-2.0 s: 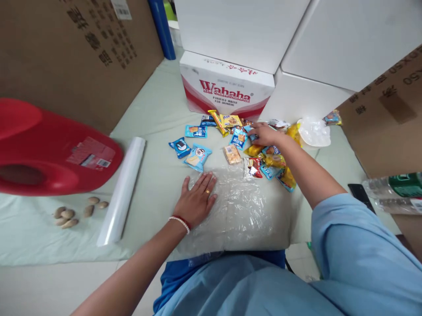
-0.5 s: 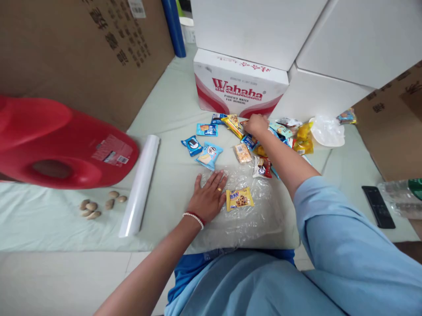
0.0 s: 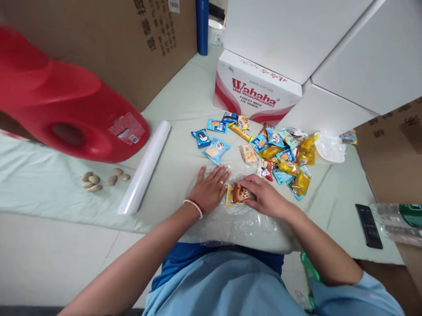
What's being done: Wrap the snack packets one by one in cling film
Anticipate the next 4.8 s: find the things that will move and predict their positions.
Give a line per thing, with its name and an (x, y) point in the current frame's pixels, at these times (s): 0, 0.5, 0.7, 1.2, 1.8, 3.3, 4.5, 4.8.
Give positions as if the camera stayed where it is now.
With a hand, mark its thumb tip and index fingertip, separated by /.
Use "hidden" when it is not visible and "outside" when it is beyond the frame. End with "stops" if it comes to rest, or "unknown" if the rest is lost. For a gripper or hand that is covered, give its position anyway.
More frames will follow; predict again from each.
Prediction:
clear cling film sheet: (241, 215) (241, 215) (241, 215) (241, 215) (238, 211) (244, 200) (259, 210) (251, 212)
brown snack packet: (242, 192) (237, 196) (238, 196) (248, 197) (241, 210) (257, 199) (237, 259) (225, 263)
left hand: (227, 186)/(231, 173) (226, 186)/(231, 173) (222, 185)/(227, 173) (230, 206)/(244, 198) (216, 201)/(213, 178) (216, 199)/(217, 184) (227, 185)/(228, 185) (202, 187)/(205, 182)
right hand: (244, 202)/(234, 184) (236, 204)/(231, 185) (234, 207)/(232, 182) (239, 172)/(239, 170) (242, 209)/(232, 202) (267, 193)/(266, 191) (241, 277)/(231, 249) (230, 280)/(219, 253)

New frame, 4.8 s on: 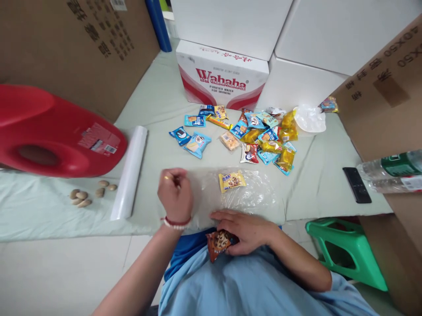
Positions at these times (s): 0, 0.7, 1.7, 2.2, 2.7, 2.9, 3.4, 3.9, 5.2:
clear cling film sheet: (236, 193) (236, 194) (236, 194) (236, 194) (228, 201) (226, 202) (240, 198) (239, 192) (220, 184)
yellow snack packet: (232, 181) (232, 181) (232, 181) (232, 181) (225, 186) (224, 185) hidden hidden hidden
brown snack packet: (221, 242) (238, 183) (236, 181) (236, 182) (235, 184) (234, 186) (234, 183) (236, 179) (226, 182)
left hand: (183, 179)/(186, 174) (221, 195)/(216, 173) (218, 194)/(213, 173) (210, 187)/(193, 167) (202, 183)/(211, 179) (188, 201)/(193, 208) (233, 201)/(241, 198) (231, 193)/(240, 185) (200, 198)/(202, 187)
right hand: (227, 255)/(214, 235) (243, 189)/(235, 176) (233, 181)/(229, 166) (233, 158)/(232, 160) (242, 191)/(238, 191) (246, 201)/(235, 200) (248, 196)/(239, 192) (252, 203)/(246, 203) (230, 176)/(231, 178)

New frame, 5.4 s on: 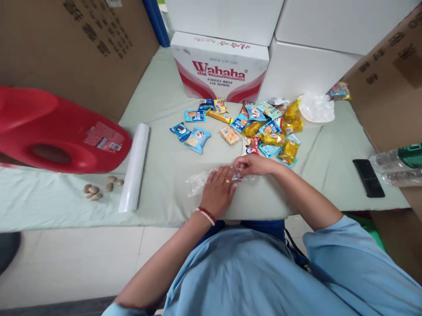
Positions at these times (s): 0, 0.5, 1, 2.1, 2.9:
clear cling film sheet: (221, 179) (227, 176) (227, 176) (225, 170) (236, 171)
brown snack packet: (233, 176) (233, 174) (233, 174) (225, 168) (236, 171)
left hand: (235, 186)/(236, 169) (228, 185)/(232, 167) (228, 186)/(233, 167) (223, 175)/(222, 163) (235, 166)/(229, 161)
right hand: (236, 176)/(234, 173) (259, 155)/(257, 148) (254, 159)/(252, 159) (235, 179)/(228, 171) (243, 180)/(243, 163)

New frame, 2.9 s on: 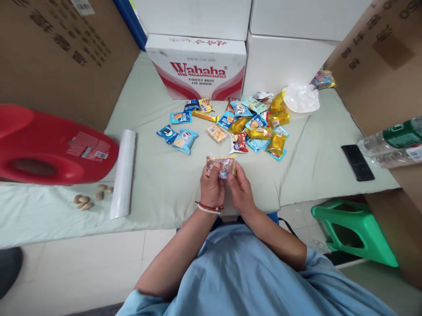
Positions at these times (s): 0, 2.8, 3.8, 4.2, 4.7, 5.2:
clear cling film sheet: (221, 168) (315, 79) stops
brown snack packet: (221, 168) (315, 79) stops
clear cling film sheet: hidden (293, 91) (224, 158) (225, 159) (223, 161) (219, 161)
left hand: (219, 162)/(215, 159) (193, 190)/(195, 185) (210, 154)/(209, 163) (216, 163)/(213, 157) (219, 164)/(222, 165) (209, 157)/(212, 161)
right hand: (229, 175)/(230, 159) (298, 95)/(298, 98) (236, 152)/(239, 155) (231, 162)/(234, 156) (228, 152)/(231, 156) (227, 159)/(232, 161)

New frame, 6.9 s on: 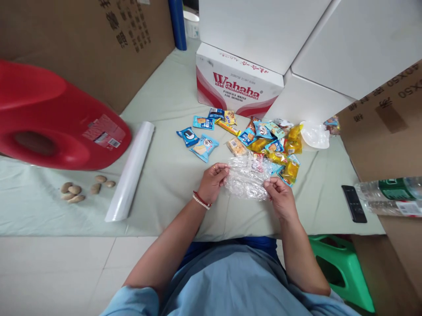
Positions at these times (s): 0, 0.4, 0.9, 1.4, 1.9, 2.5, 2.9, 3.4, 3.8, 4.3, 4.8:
clear cling film sheet: (247, 177) (251, 180) (253, 171) (244, 177) (242, 174) (246, 188) (254, 190) (261, 194) (266, 197) (252, 199) (248, 206)
left hand: (232, 170)/(229, 169) (234, 171)/(234, 172) (241, 178)/(241, 182) (246, 185)/(239, 180) (242, 184)/(241, 187) (235, 179)/(229, 179) (227, 198)/(220, 195) (231, 192)/(231, 184) (232, 184)/(233, 190) (236, 182)/(231, 185) (220, 176)/(214, 178)
right hand: (265, 183)/(266, 183) (270, 181)/(272, 184) (263, 181)/(266, 183) (249, 185)/(251, 188) (248, 177)/(250, 175) (269, 183)/(267, 185) (285, 196)/(287, 194) (239, 178)/(235, 168) (243, 180)/(239, 179) (260, 198)/(252, 195) (266, 243)/(261, 236)

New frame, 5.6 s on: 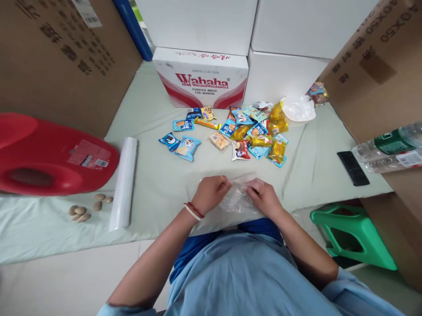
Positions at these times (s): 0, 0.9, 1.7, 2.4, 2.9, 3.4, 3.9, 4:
clear cling film sheet: (237, 195) (233, 192) (256, 188) (237, 191) (237, 190) (229, 194) stops
left hand: (233, 181)/(225, 189) (207, 172)/(206, 188) (227, 204)/(232, 207) (206, 184)/(202, 193) (207, 184)/(210, 180) (212, 173)/(210, 159) (210, 171)/(207, 157) (210, 171)/(207, 157)
right hand: (245, 188)/(241, 189) (256, 170)/(255, 175) (290, 177)/(289, 183) (245, 221)/(238, 221) (190, 233)/(186, 223) (250, 188)/(247, 174) (207, 129)/(208, 120) (206, 125)/(208, 120)

